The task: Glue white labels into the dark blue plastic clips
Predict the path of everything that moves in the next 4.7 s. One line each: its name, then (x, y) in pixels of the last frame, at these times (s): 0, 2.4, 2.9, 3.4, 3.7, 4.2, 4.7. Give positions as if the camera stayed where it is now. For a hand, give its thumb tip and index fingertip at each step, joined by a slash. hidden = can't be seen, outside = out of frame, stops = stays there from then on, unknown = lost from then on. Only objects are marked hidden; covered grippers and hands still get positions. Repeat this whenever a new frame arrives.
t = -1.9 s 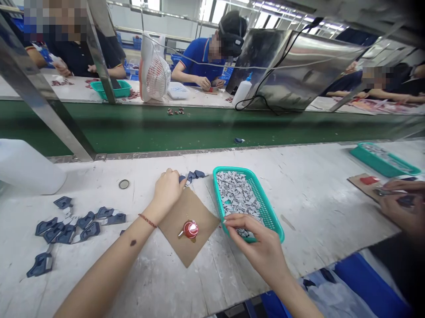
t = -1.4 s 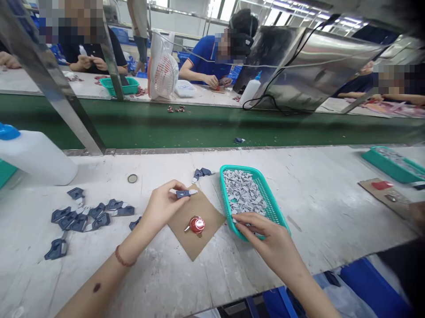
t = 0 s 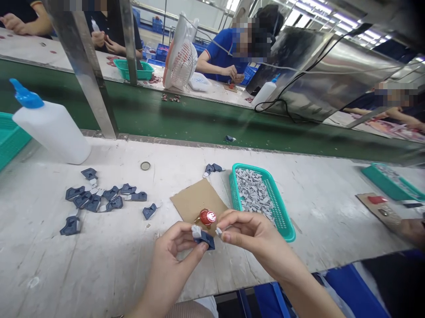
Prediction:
dark blue plastic clip: (205, 238) hidden hidden hidden (24, 273) stops
dark blue plastic clip: hidden (205, 131) (195, 132) (178, 142) (178, 157) (178, 192) (177, 249)
small white label: hidden hidden (253, 202) (248, 206) (246, 205) (252, 203) (216, 216)
right hand: (219, 234)/(218, 230) (260, 179)/(253, 182) (259, 203)/(249, 206) (253, 207)/(245, 208) (249, 207)/(244, 206) (254, 208)/(248, 202) (220, 213)/(211, 217)

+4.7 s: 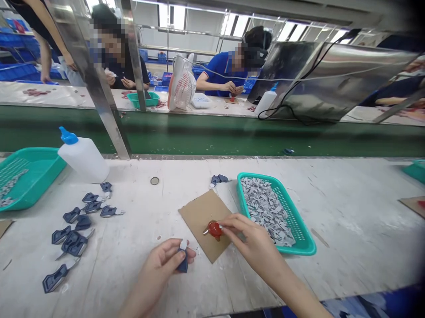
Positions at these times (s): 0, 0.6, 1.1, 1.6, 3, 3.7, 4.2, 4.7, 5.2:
dark blue plastic clip: (183, 258) (150, 240) (184, 246) (194, 246) (201, 265) (157, 243) (122, 242) stops
dark blue plastic clip: (289, 151) (289, 151) (289, 151) (289, 151) (289, 151) (289, 151) (289, 151) (237, 146) (233, 144)
small white label: hidden hidden hidden hidden hidden hidden hidden (264, 216) (257, 223)
left hand: (188, 247)/(189, 244) (151, 234)/(150, 231) (184, 240)/(182, 237) (198, 245)/(192, 241) (209, 265)/(206, 258) (162, 244)/(153, 223) (169, 223)/(173, 210) (229, 154)/(227, 148) (221, 144)/(221, 144)
right hand: (223, 224)/(215, 227) (222, 222)/(214, 227) (223, 222)/(218, 224) (228, 230)/(222, 228) (210, 262)/(218, 259) (254, 212)/(246, 210) (258, 197)/(254, 198) (268, 214)/(261, 216) (260, 222)/(254, 223)

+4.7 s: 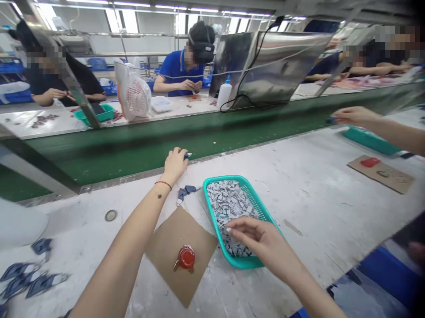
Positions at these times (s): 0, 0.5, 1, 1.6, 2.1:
dark blue plastic clip: (187, 155) (175, 158) outside outside outside
small white label: (228, 230) (223, 238) (194, 258) (179, 258) (183, 260)
left hand: (190, 160)/(188, 154) (176, 153)/(177, 153) (148, 277)/(150, 271) outside/(155, 314) outside/(157, 311)
right hand: (230, 227)/(227, 229) (225, 238)/(221, 238) (197, 259)/(191, 257) (182, 257)/(175, 265) (182, 258)/(181, 258)

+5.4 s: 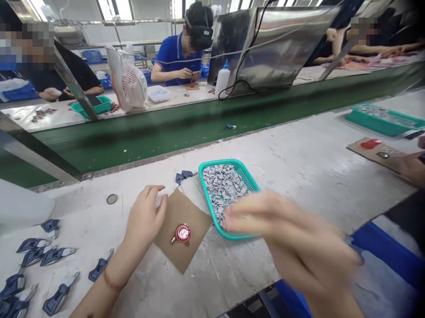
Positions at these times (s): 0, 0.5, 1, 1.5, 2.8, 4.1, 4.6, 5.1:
dark blue plastic clip: (179, 178) (178, 175) (148, 253) (162, 272) (169, 281) (160, 281) (163, 286) (166, 298)
small white label: hidden hidden (213, 211) (215, 229) (174, 232) (147, 288) (151, 294) (154, 308)
left hand: (165, 195)/(165, 189) (179, 177)/(176, 173) (146, 261)/(144, 246) (159, 280)/(158, 261) (160, 285)/(165, 273) (153, 290)/(157, 281) (152, 297)/(158, 278) (156, 307)/(155, 298)
right hand: (243, 198)/(221, 202) (219, 184)/(218, 186) (213, 212)/(219, 210) (221, 234)/(215, 230) (177, 230)/(173, 233) (155, 285)/(141, 291) (159, 290)/(147, 300) (147, 308)/(164, 291)

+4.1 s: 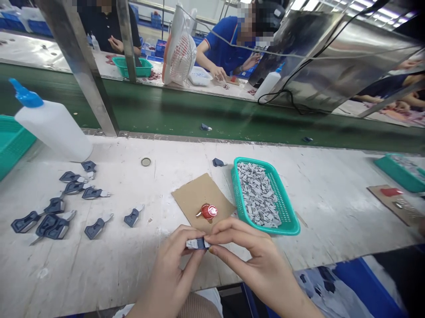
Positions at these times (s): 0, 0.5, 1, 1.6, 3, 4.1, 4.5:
dark blue plastic clip: (197, 244) (200, 248) (206, 258) (200, 256) (155, 212) stops
dark blue plastic clip: (207, 127) (207, 127) (207, 127) (207, 127) (169, 115) (194, 227) (208, 237)
small white label: (207, 244) (208, 249) (219, 260) hidden hidden hidden hidden
small white label: hidden hidden hidden hidden (241, 210) (218, 209) (217, 236)
left hand: (201, 248)/(210, 241) (199, 253)/(215, 239) (211, 260)/(221, 253) (213, 256)/(222, 250) (164, 118)/(160, 117) (200, 230)/(198, 224) (216, 241)/(208, 234)
right hand: (211, 244)/(204, 244) (215, 248)/(206, 252) (224, 256)/(226, 250) (221, 248)/(223, 246) (245, 209)/(242, 210) (220, 209)/(218, 213) (219, 237)/(221, 239)

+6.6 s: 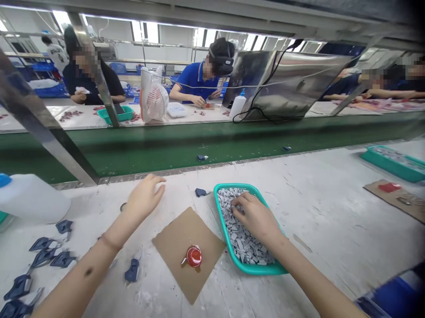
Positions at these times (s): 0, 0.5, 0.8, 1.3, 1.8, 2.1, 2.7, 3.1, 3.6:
dark blue plastic clip: (202, 158) (200, 156) (191, 158) (126, 304) outside outside (164, 306) (163, 312) outside
small white label: hidden (238, 246) (235, 244) (229, 246) (189, 255) (189, 256) (185, 289) (180, 306) outside
left hand: (162, 184)/(164, 182) (203, 157)/(201, 154) (190, 158)/(191, 157) (157, 264)/(160, 254) (161, 317)/(167, 300) (164, 314)/(170, 300) (180, 305)/(180, 293) (182, 309)/(181, 295) outside
right hand: (237, 206)/(234, 207) (237, 242)/(236, 248) (238, 241)/(232, 244) (229, 248)/(227, 242) (192, 255)/(186, 257) (193, 256)/(188, 259) (185, 288)/(183, 283) (184, 303)/(176, 301) outside

